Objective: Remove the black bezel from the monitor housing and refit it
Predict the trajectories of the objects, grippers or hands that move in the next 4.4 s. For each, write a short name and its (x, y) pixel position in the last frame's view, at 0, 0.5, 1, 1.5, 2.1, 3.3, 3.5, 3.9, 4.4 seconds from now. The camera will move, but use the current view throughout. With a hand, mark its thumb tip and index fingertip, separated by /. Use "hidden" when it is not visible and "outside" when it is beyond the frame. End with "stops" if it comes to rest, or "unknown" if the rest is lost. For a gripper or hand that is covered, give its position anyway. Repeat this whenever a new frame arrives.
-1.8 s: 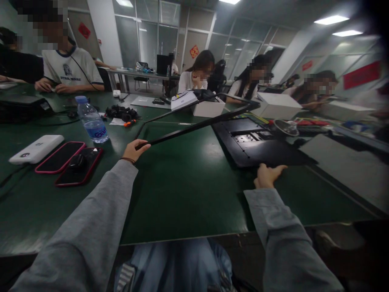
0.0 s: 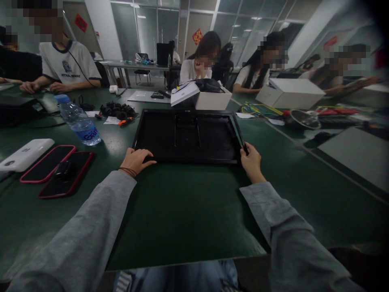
black monitor bezel frame: (187, 133) (182, 136) (181, 135) (179, 135) (179, 137) stops
left hand: (156, 161)/(151, 157) (147, 155)/(141, 156) (130, 148)/(126, 144) (126, 148)/(124, 143) (127, 147)/(123, 144) (132, 145)/(122, 133) (143, 148)/(135, 134) (146, 151)/(140, 137) (144, 150)/(139, 136)
right hand: (241, 150)/(243, 142) (233, 150)/(234, 143) (234, 152)/(237, 145) (232, 151)/(234, 143) (230, 152)/(232, 144) (231, 146)/(230, 141) (230, 144)/(230, 138) (229, 144)/(232, 135) (220, 148)/(225, 136)

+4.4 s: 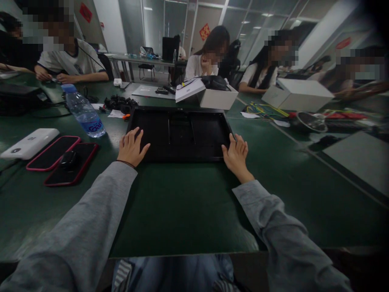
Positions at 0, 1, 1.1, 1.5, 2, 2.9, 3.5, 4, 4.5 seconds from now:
right hand: (224, 146)/(230, 134) (211, 147)/(221, 131) (207, 149)/(214, 134) (207, 149)/(215, 133) (236, 140)/(255, 126) (229, 145)/(240, 136) (211, 149)/(220, 134) (214, 147)/(226, 131) (211, 149)/(222, 134)

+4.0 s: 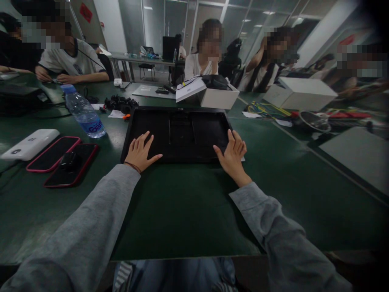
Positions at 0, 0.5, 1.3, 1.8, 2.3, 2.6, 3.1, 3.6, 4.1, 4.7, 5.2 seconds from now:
left hand: (161, 154)/(153, 136) (161, 154)/(154, 136) (156, 150)/(152, 136) (132, 141)/(125, 133) (131, 141)/(128, 136) (130, 141)/(128, 136) (126, 148)/(123, 142) (125, 145)/(122, 144) (124, 146)/(119, 145) (127, 145)/(123, 142) (125, 144)/(120, 142)
right hand: (215, 147)/(227, 131) (212, 150)/(223, 134) (218, 146)/(232, 132) (231, 148)/(235, 139) (235, 147)/(235, 138) (235, 147)/(235, 138) (236, 153)/(236, 144) (235, 152)/(237, 145) (235, 154)/(239, 146) (234, 150)/(238, 146) (233, 150)/(235, 145)

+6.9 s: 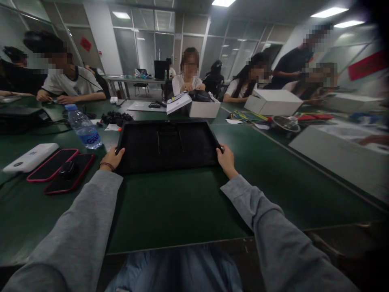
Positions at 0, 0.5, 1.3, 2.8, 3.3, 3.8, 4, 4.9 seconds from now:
black monitor bezel frame: (169, 145) (169, 143) (169, 136) (194, 138) (252, 135) (265, 134) (272, 116) (182, 127)
black monitor rear housing: (169, 146) (169, 144) (170, 145) (193, 140) (251, 136) (254, 140) stops
right hand: (218, 148)/(218, 144) (218, 149)/(218, 144) (221, 146)/(221, 141) (230, 149)/(233, 142) (265, 162)/(287, 162) (271, 156)/(301, 149) (269, 145)/(293, 135) (232, 142)/(239, 133)

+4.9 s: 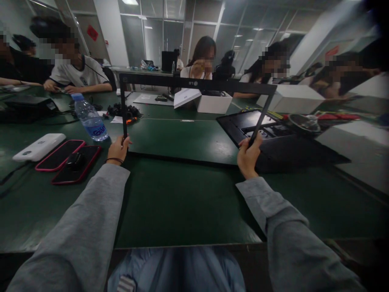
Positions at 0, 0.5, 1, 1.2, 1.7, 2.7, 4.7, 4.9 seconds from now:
black monitor bezel frame: (191, 122) (178, 138) (176, 116) (178, 116) (183, 129) (182, 143) (194, 113) (195, 110)
black monitor rear housing: (270, 140) (270, 140) (270, 140) (270, 140) (270, 140) (270, 140) (244, 134) (209, 135)
left hand: (128, 139)/(126, 135) (127, 142)/(127, 144) unknown
right hand: (246, 140)/(253, 131) (227, 148)/(229, 143) (225, 146)/(226, 143) (228, 145)/(229, 143) (235, 144)/(237, 142) (234, 149)/(233, 146) (253, 156)/(278, 146) (239, 154)/(250, 142)

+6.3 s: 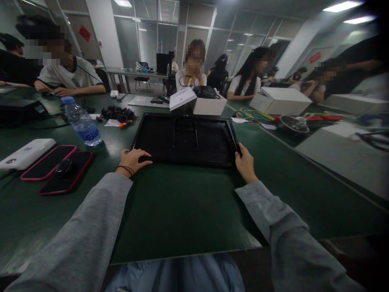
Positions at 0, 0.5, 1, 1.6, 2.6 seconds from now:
left hand: (151, 161)/(149, 157) (150, 157)/(145, 161) (134, 150)/(131, 147) stops

